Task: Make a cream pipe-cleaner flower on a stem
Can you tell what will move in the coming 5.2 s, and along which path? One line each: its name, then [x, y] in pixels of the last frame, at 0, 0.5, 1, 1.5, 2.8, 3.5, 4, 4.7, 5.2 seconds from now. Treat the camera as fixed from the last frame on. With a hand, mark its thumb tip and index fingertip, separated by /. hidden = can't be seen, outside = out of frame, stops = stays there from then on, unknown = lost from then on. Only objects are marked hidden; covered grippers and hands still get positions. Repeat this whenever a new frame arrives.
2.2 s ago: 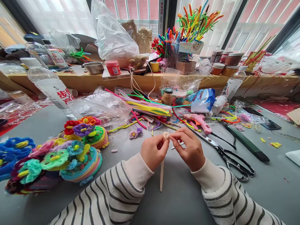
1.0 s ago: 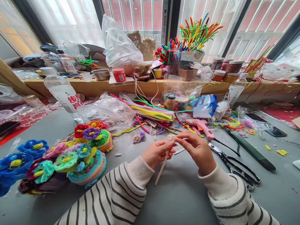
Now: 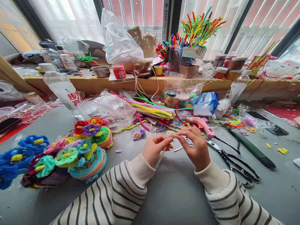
cream pipe-cleaner flower with stem: [170, 135] [172, 138] [173, 139] [174, 143] [172, 143] [171, 138] [173, 139] [171, 142] [167, 141]
left hand: [174, 139]/[173, 143] [176, 143]/[173, 148] [176, 144]/[174, 147] [176, 146]/[175, 151] [173, 147]/[172, 151] [169, 140]/[170, 138] [173, 139]/[174, 137] [170, 138]/[171, 140] [167, 137]/[167, 139]
right hand: [178, 138]/[176, 136] [180, 139]/[176, 139] [179, 140]/[174, 135] [181, 144]/[176, 142] [178, 144]/[174, 143] [178, 140]/[176, 145] [181, 139]/[176, 143] [180, 142]/[177, 145] [177, 148]/[175, 147]

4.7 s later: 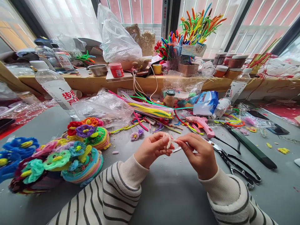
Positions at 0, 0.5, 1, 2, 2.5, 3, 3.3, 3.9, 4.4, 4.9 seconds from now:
left hand: [169, 139]/[170, 141] [166, 138]/[166, 140] [173, 145]/[173, 139] [170, 145]/[173, 142] [173, 145]/[176, 152] [172, 144]/[174, 143] [172, 144]/[174, 144] [170, 146]/[173, 146] [172, 145]/[174, 146] [171, 144]/[172, 147]
right hand: [179, 144]/[176, 146] [175, 149]/[174, 148] [172, 149]/[169, 152] [170, 151]/[164, 156] [178, 143]/[176, 139] [179, 142]/[175, 139] [177, 142]/[172, 140] [176, 144]/[170, 140] [176, 142]/[174, 140] [176, 144]/[173, 139]

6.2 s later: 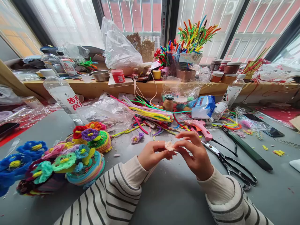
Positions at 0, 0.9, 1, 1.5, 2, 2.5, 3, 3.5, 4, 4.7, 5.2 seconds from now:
cream pipe-cleaner flower with stem: [169, 147] [161, 143] [161, 141] [163, 140] [170, 143] [171, 146] [170, 147] [172, 148] [173, 151] [173, 146] [172, 141]
left hand: [174, 153]/[176, 157] [167, 144]/[172, 141] [167, 145]/[172, 142] [167, 141]/[172, 147] [173, 148]/[174, 154] [173, 151]/[172, 157] [173, 151]/[174, 155] [175, 154]/[176, 159] [177, 156]/[179, 164] [166, 145]/[174, 139] [170, 146]/[171, 142]
right hand: [179, 147]/[174, 149] [173, 149]/[169, 142] [172, 149]/[169, 147] [176, 145]/[173, 141] [178, 146]/[174, 145] [177, 147]/[174, 147] [176, 149]/[173, 148] [177, 150]/[176, 149] [179, 152]/[178, 152] [176, 148]/[174, 146] [178, 146]/[175, 142]

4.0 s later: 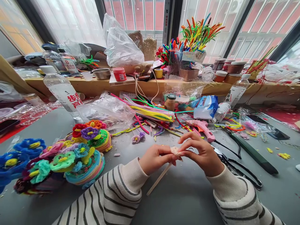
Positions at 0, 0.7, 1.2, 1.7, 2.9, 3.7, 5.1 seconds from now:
cream pipe-cleaner flower with stem: [175, 151] [175, 146] [173, 142] [172, 145] [176, 155] stops
left hand: [179, 157]/[181, 165] [167, 145]/[176, 140] [171, 146]/[172, 142] [170, 148]/[173, 147] [180, 158]/[184, 153] [179, 157]/[182, 157] [169, 141]/[176, 157]
right hand: [181, 152]/[180, 153] [178, 149]/[176, 147] [180, 146]/[177, 143] [178, 150]/[173, 146] [177, 145]/[177, 145] stops

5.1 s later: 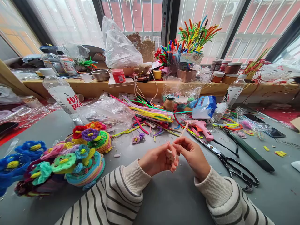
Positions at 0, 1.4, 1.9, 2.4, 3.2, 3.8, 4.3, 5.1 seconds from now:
cream pipe-cleaner flower with stem: [174, 154] [174, 150] [174, 151] [172, 150] [172, 149] [175, 147] [162, 141] [151, 129]
left hand: [169, 141]/[175, 157] [173, 146]/[172, 153] [175, 149]/[174, 152] [167, 140]/[178, 147] [166, 141]/[180, 147] [169, 157]/[185, 141] [169, 144]/[172, 148] [156, 130]/[156, 128]
right hand: [175, 145]/[175, 145] [175, 145]/[175, 144] [178, 143]/[178, 142] [178, 142]/[179, 142] [179, 142]/[179, 141] [175, 150]/[170, 146] [167, 161]/[170, 167] [163, 164]/[166, 170]

